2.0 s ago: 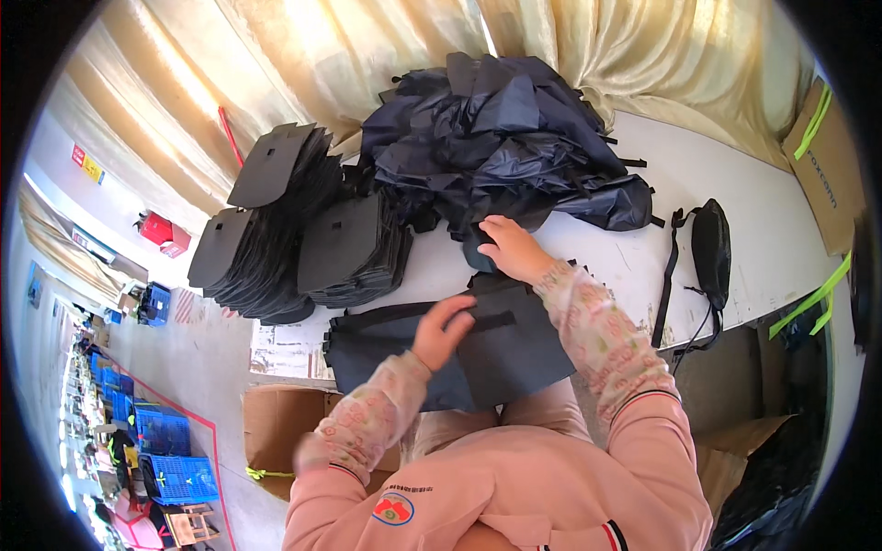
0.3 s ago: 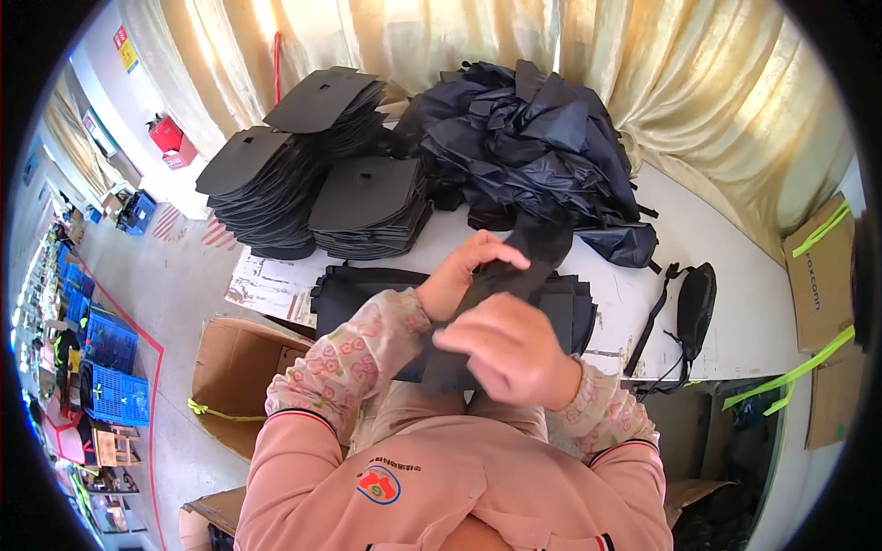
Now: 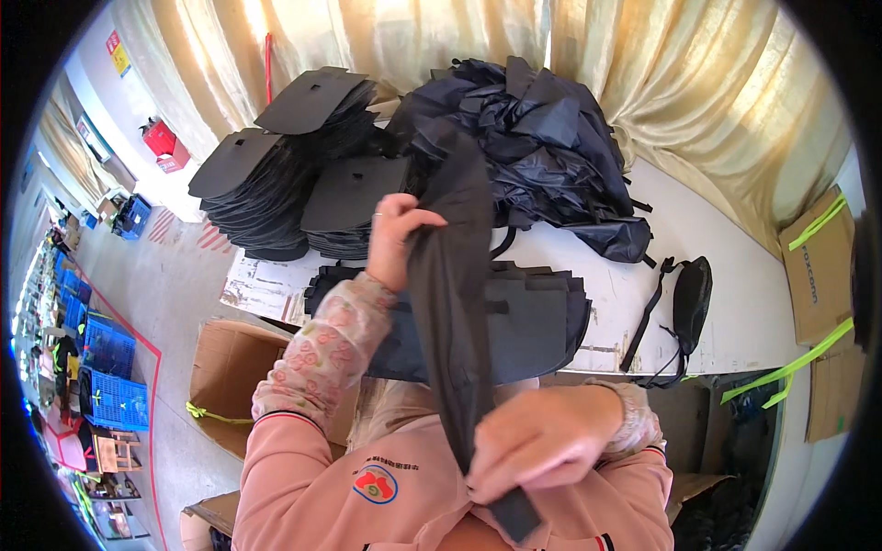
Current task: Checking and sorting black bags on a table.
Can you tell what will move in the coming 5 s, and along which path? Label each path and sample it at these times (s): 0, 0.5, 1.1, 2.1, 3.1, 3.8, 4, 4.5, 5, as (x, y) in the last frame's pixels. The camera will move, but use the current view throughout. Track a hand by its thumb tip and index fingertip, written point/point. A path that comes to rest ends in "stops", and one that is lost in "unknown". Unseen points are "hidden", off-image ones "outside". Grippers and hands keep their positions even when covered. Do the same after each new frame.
black fabric bag piece with strap: (452, 289) (449, 350) (441, 330) (425, 329) (445, 324) (445, 324) (445, 324) (445, 324) (426, 328)
stiff black slotted panel: (354, 193) (354, 193) (354, 193) (355, 189) (420, 252) (443, 298) (462, 317) (491, 331) (525, 326)
left hand: (434, 244)/(440, 227) (296, 339)/(291, 335) (346, 311)/(325, 308) (356, 230)/(345, 208) (362, 289)/(374, 264) (418, 277)/(419, 271) (340, 254)/(337, 254) (434, 335)/(428, 312) (311, 318)/(299, 306)
right hand: (511, 478)/(476, 490) (616, 323)/(606, 316) (492, 355)/(488, 306) (424, 288)/(418, 288) (443, 242)/(443, 238) (448, 304)/(436, 293) (484, 289)/(469, 270) (486, 297)/(473, 271) (526, 296)/(516, 272)

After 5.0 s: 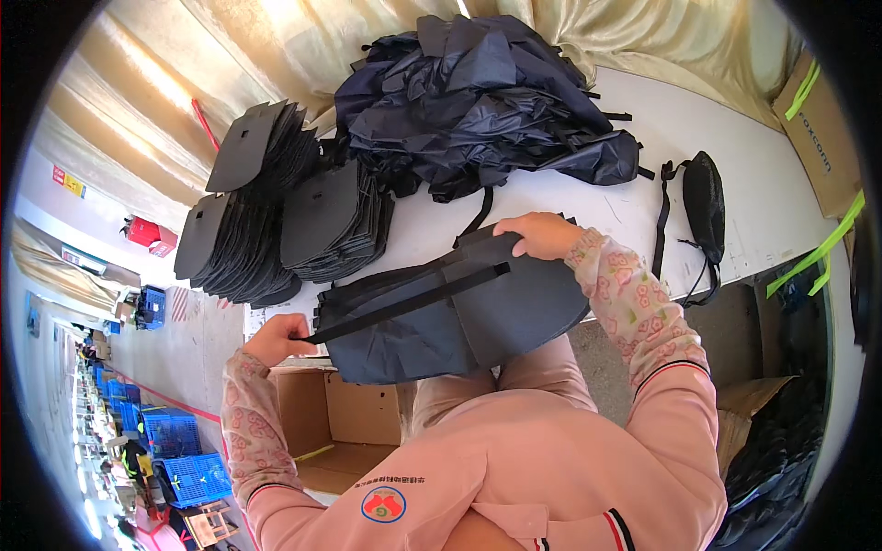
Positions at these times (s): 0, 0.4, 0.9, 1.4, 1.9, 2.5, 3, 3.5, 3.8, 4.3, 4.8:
black fabric bag piece with strap: (427, 324) (429, 325) (437, 335) (432, 334) (376, 359) stops
stiff black slotted panel: (515, 296) (507, 302) (499, 305) (495, 305) (490, 291) stops
black fabric bag piece with strap: hidden hidden hidden hidden hidden (479, 112) (507, 160) (480, 237) (439, 256) (333, 187) (388, 261)
left hand: (316, 353)/(301, 346) (401, 286)/(399, 254) (481, 289)/(499, 260) (480, 287)/(498, 262) (499, 352)/(498, 295) (395, 494)/(478, 390) outside (408, 231)/(447, 246) (414, 247)/(414, 232) (339, 208)/(308, 182) (338, 234)/(324, 225)
right hand: (519, 256)/(501, 235) (512, 270)/(483, 238) (512, 277)/(476, 242) (514, 272)/(479, 245) (505, 304)/(497, 263) (480, 148)/(465, 108) (493, 204)/(493, 194) (442, 306)/(426, 296) (427, 339)/(410, 326) (395, 141)/(383, 136) (434, 335)/(444, 316)

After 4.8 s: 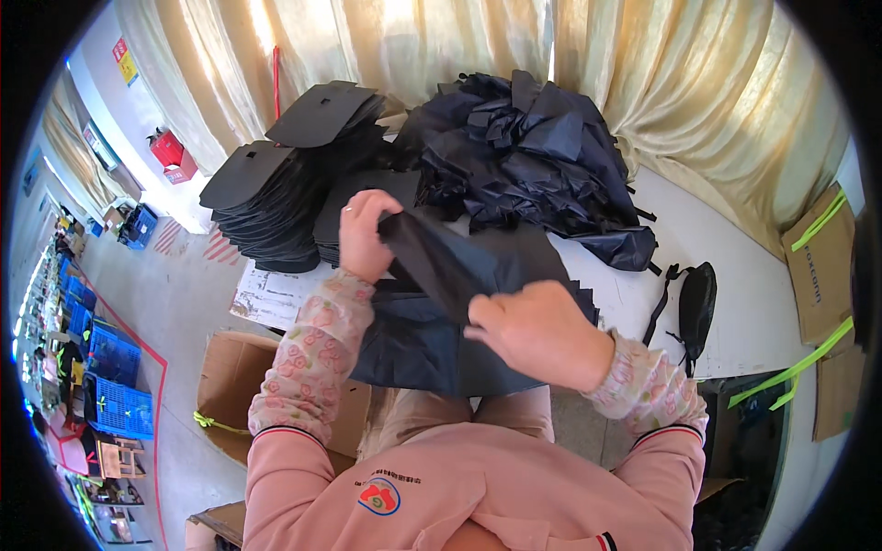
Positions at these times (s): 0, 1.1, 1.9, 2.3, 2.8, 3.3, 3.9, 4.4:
black fabric bag piece with strap: (462, 264) (452, 341) (446, 333) (443, 330) (443, 334) (444, 335) (453, 331) (453, 331)
stiff black slotted panel: (345, 200) (345, 200) (345, 200) (345, 200) (361, 194) (361, 192) (453, 242) (463, 295)
left hand: (401, 226)/(395, 213) (338, 320)/(332, 311) (389, 234)/(383, 227) (358, 238)/(352, 219) (362, 244)/(356, 221) (352, 237)/(355, 220) (366, 318)/(385, 293) (418, 284)/(423, 274)
right hand: (478, 340)/(495, 326) (503, 368)/(495, 325) (430, 305)/(429, 308) (437, 304)/(438, 311) (432, 305)/(431, 305) (427, 302)/(426, 300) (449, 255)/(452, 256) (449, 268)/(449, 291)

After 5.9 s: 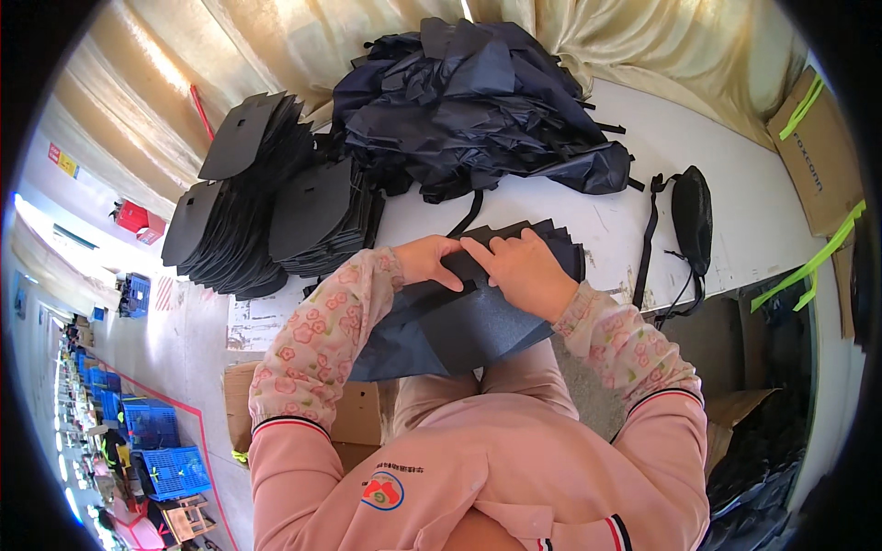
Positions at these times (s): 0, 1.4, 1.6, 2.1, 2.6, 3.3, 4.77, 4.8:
black fabric bag piece with strap: (407, 331) (405, 316) (405, 316) (418, 317) (428, 326) (324, 441) hidden hidden
stiff black slotted panel: (482, 303) (506, 279) (506, 279) (513, 285) (518, 285) (335, 391) hidden hidden
stack of black bag pieces with panels: (448, 303) (448, 303) (448, 303) (450, 303) (462, 309) (329, 397) (376, 409) (376, 409)
left hand: (460, 291)/(480, 266) (480, 359)/(515, 333) (487, 361)/(520, 335) (387, 326)/(375, 267) (389, 325)/(381, 297) (324, 445)/(319, 435) (357, 407)/(358, 405) (350, 400)/(352, 397)
right hand: (497, 274)/(474, 243) (591, 230)/(560, 241) (590, 248)/(563, 249) (561, 281)/(567, 251) (566, 288)/(578, 252) (333, 384)/(312, 339) (487, 179)/(487, 173) (506, 159)/(508, 152)

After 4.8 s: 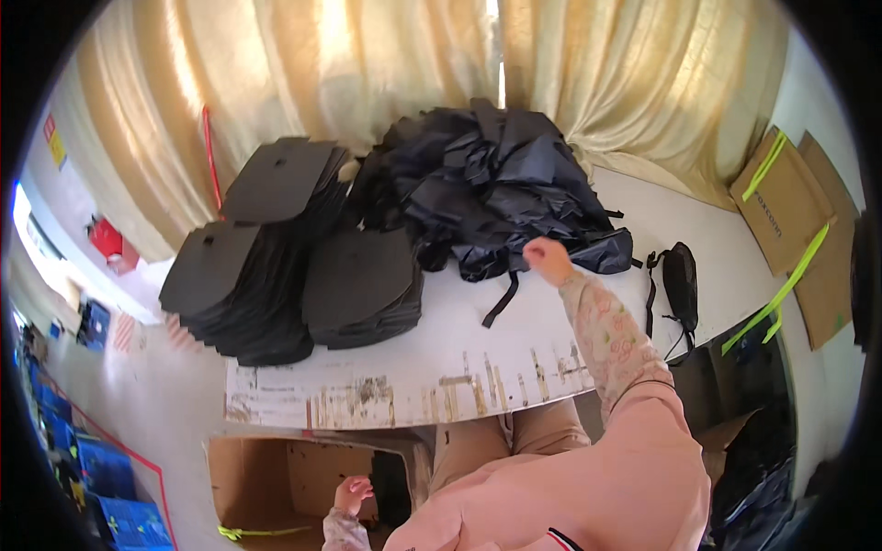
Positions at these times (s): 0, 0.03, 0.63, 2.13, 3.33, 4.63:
black fabric bag piece with strap: hidden hidden hidden (518, 329) (490, 408) (475, 394)
left hand: (367, 484)/(367, 481) (362, 477)/(362, 473) (499, 311)/(495, 304) (505, 328)/(499, 320) (359, 397)/(364, 382) (437, 361)/(410, 385)
right hand: (523, 262)/(523, 256) (538, 243)/(539, 237) (520, 326)/(522, 326) (551, 340)/(564, 310) (607, 416)/(597, 406) (493, 373)/(479, 335)

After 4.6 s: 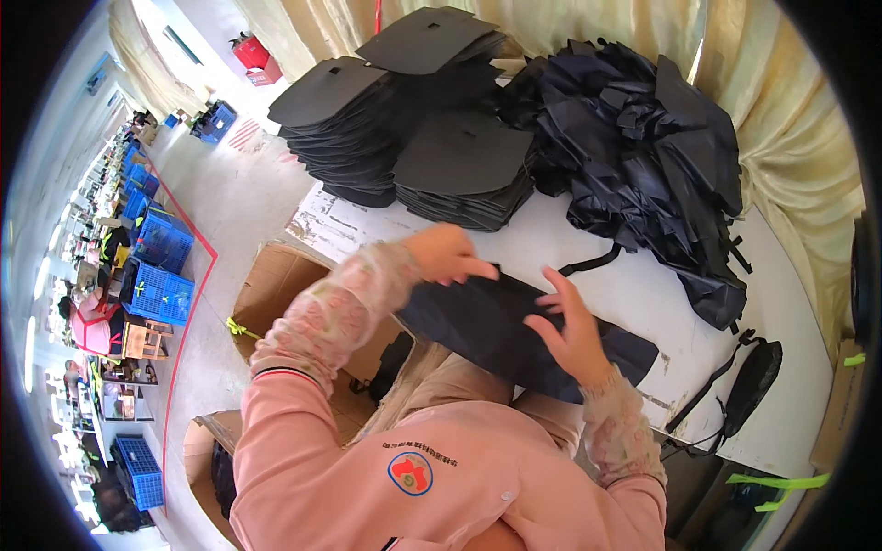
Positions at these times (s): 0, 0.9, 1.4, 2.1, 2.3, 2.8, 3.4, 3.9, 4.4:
black fabric bag piece with strap: (513, 331) (519, 334) (431, 283) (431, 283) (431, 283) (482, 320) (501, 336) (502, 340) (503, 313)
stiff black slotted panel: (462, 152) (505, 187) (553, 290) (550, 333) (538, 330) (575, 360) (569, 358) (564, 362) (587, 361)
left hand: (492, 274)/(456, 280) (440, 244)/(448, 231) (463, 323)/(500, 299) (568, 320)/(567, 310) (550, 316)/(554, 307) (350, 218)/(351, 220) (572, 337)/(583, 328) (571, 340)/(587, 333) (554, 382)/(590, 345)
right hand: (534, 320)/(547, 276) (558, 256)/(558, 253) (564, 294)/(576, 271) (613, 310)/(589, 304) (571, 345)/(550, 323) (606, 351)/(608, 323) (595, 357)/(605, 320) (595, 356)/(606, 327) (637, 327)/(657, 309)

